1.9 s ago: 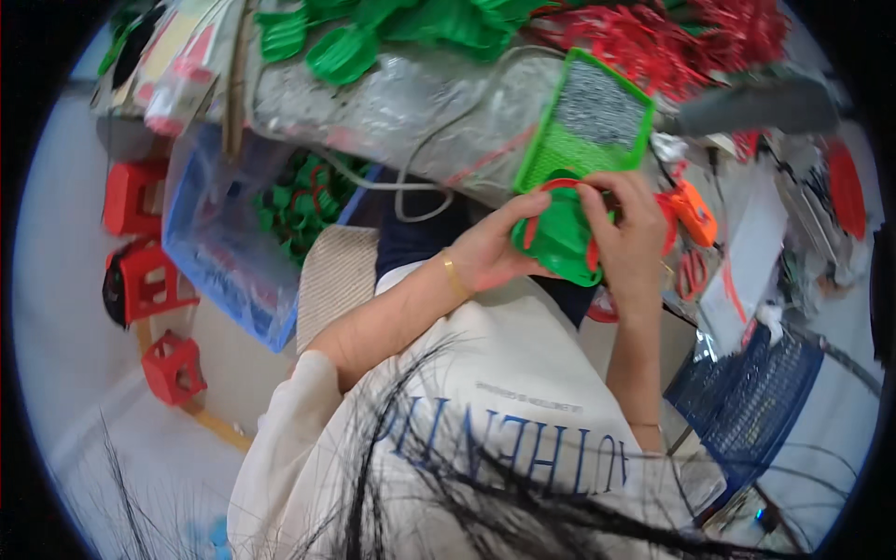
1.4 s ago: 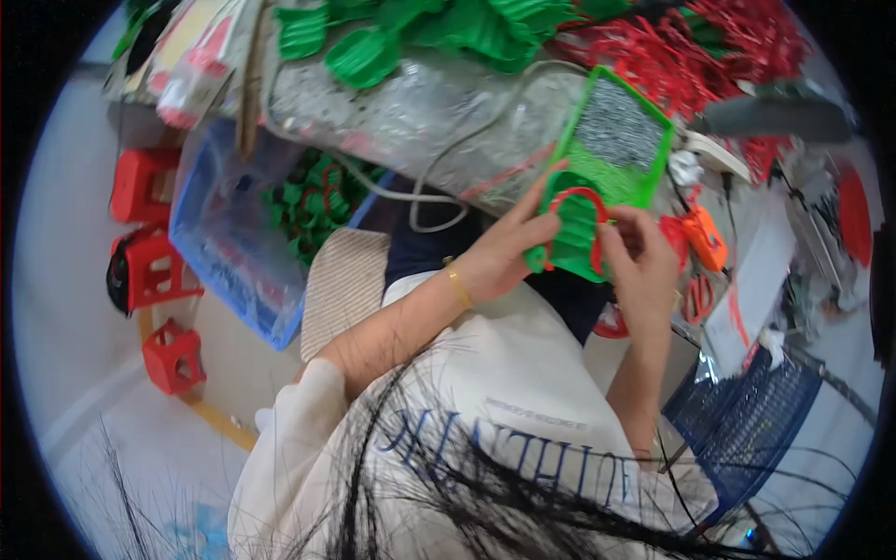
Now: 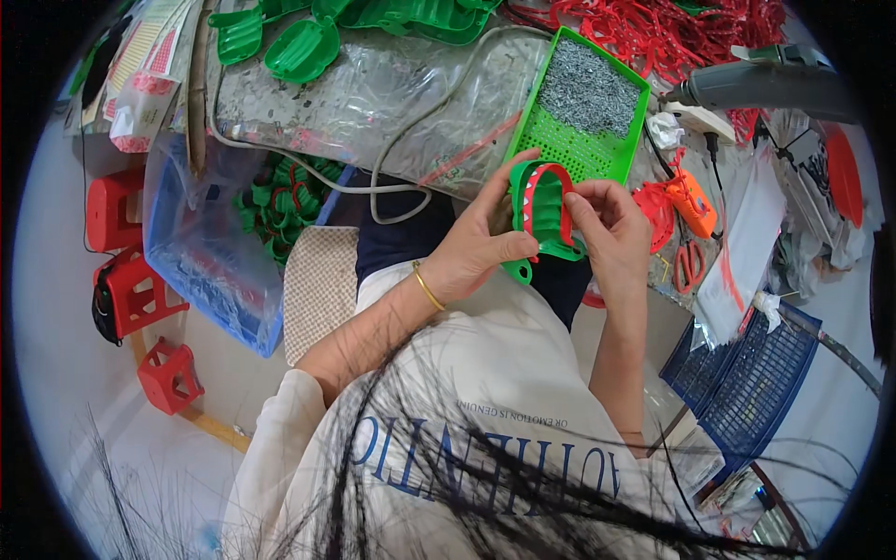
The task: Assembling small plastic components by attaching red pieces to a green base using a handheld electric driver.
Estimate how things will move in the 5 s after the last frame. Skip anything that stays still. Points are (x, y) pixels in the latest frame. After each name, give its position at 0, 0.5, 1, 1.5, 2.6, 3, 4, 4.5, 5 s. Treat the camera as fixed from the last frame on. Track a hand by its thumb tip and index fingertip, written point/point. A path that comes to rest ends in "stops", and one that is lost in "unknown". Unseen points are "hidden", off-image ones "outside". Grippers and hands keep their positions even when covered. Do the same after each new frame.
green plastic base: (543, 221) (543, 224) (526, 250) (533, 272) (522, 258) stops
red U-shaped plastic piece: (549, 168) (553, 172) (540, 203) (550, 228) (536, 217) stops
gray electric screwdriver: (763, 87) (763, 87) (780, 91) (835, 249) (693, 170) (689, 171) (688, 243) (692, 276) (709, 174)
left hand: (544, 248)/(533, 156) (532, 233)/(540, 163) (499, 240)/(547, 203) (512, 249)/(564, 265) (498, 238)/(550, 249) (497, 242)/(551, 244) (502, 242)/(555, 245) (504, 249)/(560, 253) (502, 241)/(553, 246)
right hand: (571, 198)/(573, 192) (576, 208)/(581, 196) (747, 140)/(760, 114) (771, 284)/(754, 207) (636, 130)/(648, 124) (636, 133)/(648, 128) (622, 182)/(628, 165) (639, 209)/(647, 184) (656, 128)/(666, 121)

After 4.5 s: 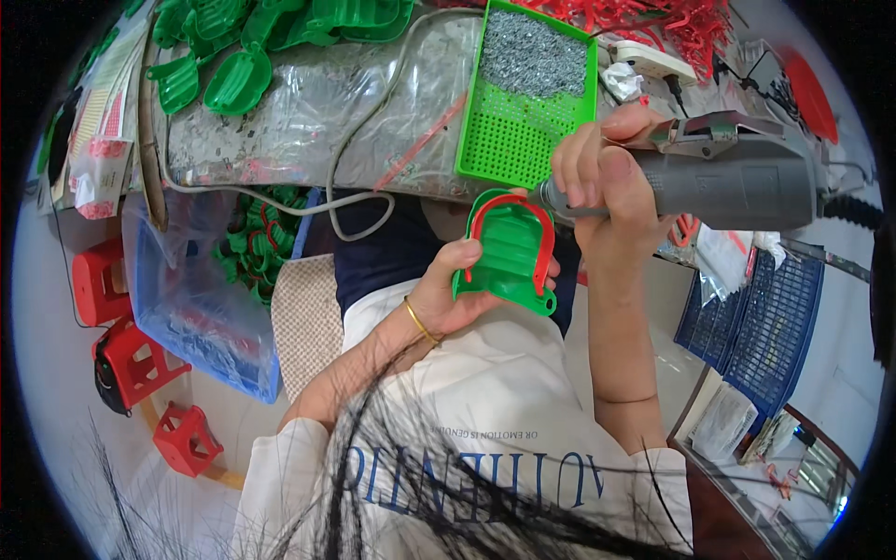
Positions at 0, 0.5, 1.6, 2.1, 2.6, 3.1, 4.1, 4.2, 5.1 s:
green plastic base: (507, 252) (503, 250) (498, 246) (496, 247) (496, 247) (498, 255) (485, 244) (485, 243) (491, 253)
red U-shaped plastic piece: (512, 199) (510, 200) (503, 196) (498, 195) (497, 194) (501, 208) (489, 196) (488, 195) (479, 195)
gray electric screwdriver: (693, 182) (673, 95) (674, 104) (673, 263) (649, 279) (731, 276) (655, 95) (654, 93) (544, 257)
left hand: (474, 237)/(539, 231) (471, 230)/(531, 226) (467, 226)/(529, 228) (463, 229)/(522, 224) (460, 230)/(521, 226) (469, 240)/(522, 238) (449, 230)/(515, 223) (446, 230)/(514, 221) (455, 221)/(506, 210)
right hand: (607, 146)/(608, 117) (607, 70)/(615, 61) (620, 75)/(628, 64) (613, 220)/(612, 185) (598, 229)/(599, 200) (657, 248)/(658, 205) (600, 75)/(606, 68) (599, 74)/(605, 68) (504, 184)/(504, 149)

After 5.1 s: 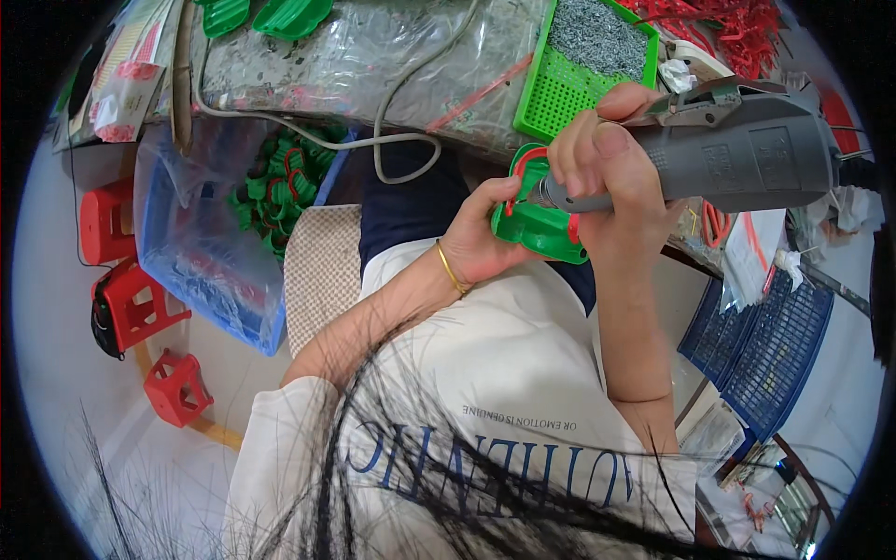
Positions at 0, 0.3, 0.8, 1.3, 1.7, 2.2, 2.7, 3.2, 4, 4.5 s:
green plastic base: (539, 214) (536, 218) (532, 219) (335, 211) hidden hidden hidden hidden hidden hidden
red U-shaped plastic piece: (535, 154) (532, 159) (522, 154) (319, 171) hidden hidden hidden hidden hidden hidden
gray electric screwdriver: (700, 157) (684, 159) (669, 175) (753, 122) (800, 68) hidden hidden hidden hidden hidden
green plastic base: (293, 14) (293, 14) (293, 14) (293, 14) (293, 14) (292, 8) (283, 29) (465, 83) (425, 80) (557, 148)
red U-shaped plastic piece: hidden hidden hidden hidden hidden hidden hidden hidden (747, 92) (584, 83)
left hand: (510, 174)/(558, 175) (511, 180)/(559, 180) (507, 178)/(553, 179) (256, 228)/(336, 172) (273, 242)/(277, 236) (285, 34)/(278, 29) (271, 61)/(273, 59) (434, 117)/(434, 98) (397, 78)/(430, 71) (526, 92)/(562, 106)
right hand: (598, 124)/(599, 94) (582, 133)/(584, 111) (570, 145)/(572, 120) (786, 74)/(766, 42) (764, 51)/(750, 22) (764, 117)/(770, 81) (714, 160)/(711, 140) (622, 10)/(630, 13) (743, 139)/(745, 129) (651, 164)/(649, 148)

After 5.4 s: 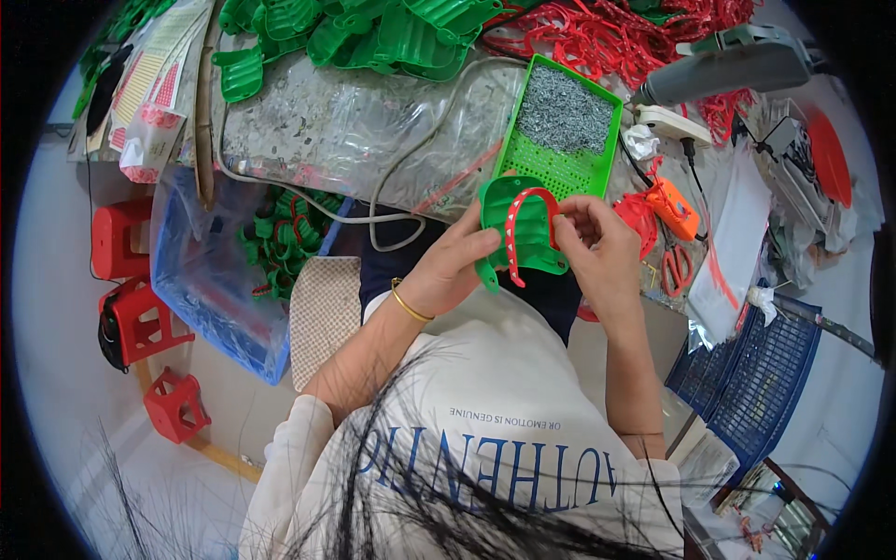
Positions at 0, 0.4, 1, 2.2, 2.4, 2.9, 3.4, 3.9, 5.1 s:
green plastic base: (518, 228) (514, 225) (517, 228) (504, 263) (506, 267) (506, 276) (499, 277) (493, 277) (486, 273)
red U-shaped plastic piece: (532, 193) (539, 183) (540, 188) (514, 211) (516, 216) (516, 225) (510, 224) (505, 226) (497, 226)
left hand: (495, 227)/(511, 184) (494, 240)/(500, 176) (509, 249)/(506, 173) (471, 238)/(537, 233) (474, 246)/(536, 234) (479, 247)/(540, 249) (469, 231)/(535, 238) (463, 234)/(532, 243) (456, 244)/(521, 233)
right hand: (561, 222)/(562, 210) (558, 212)/(555, 205) (555, 215)/(555, 209) (547, 253)/(537, 212) (547, 259)/(536, 220) (541, 229)/(541, 221) (533, 230)/(537, 229) (530, 233)/(536, 230) (560, 221)/(569, 201)

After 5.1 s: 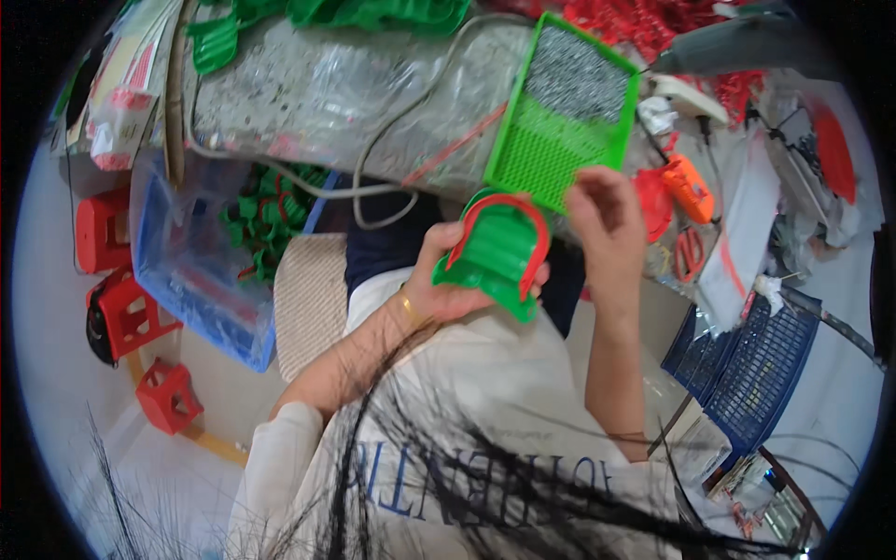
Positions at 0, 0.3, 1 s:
gray electric screwdriver: (742, 46) (773, 61) (787, 193)
green plastic base: (496, 255) (503, 258) (504, 272)
red U-shaped plastic piece: (505, 199) (514, 208) (522, 227)
left hand: (457, 219)/(532, 208) (469, 231)/(533, 211) (477, 245)/(532, 230)
right hand: (579, 195)/(588, 174) (767, 84)/(750, 39) (718, 143)/(718, 120)

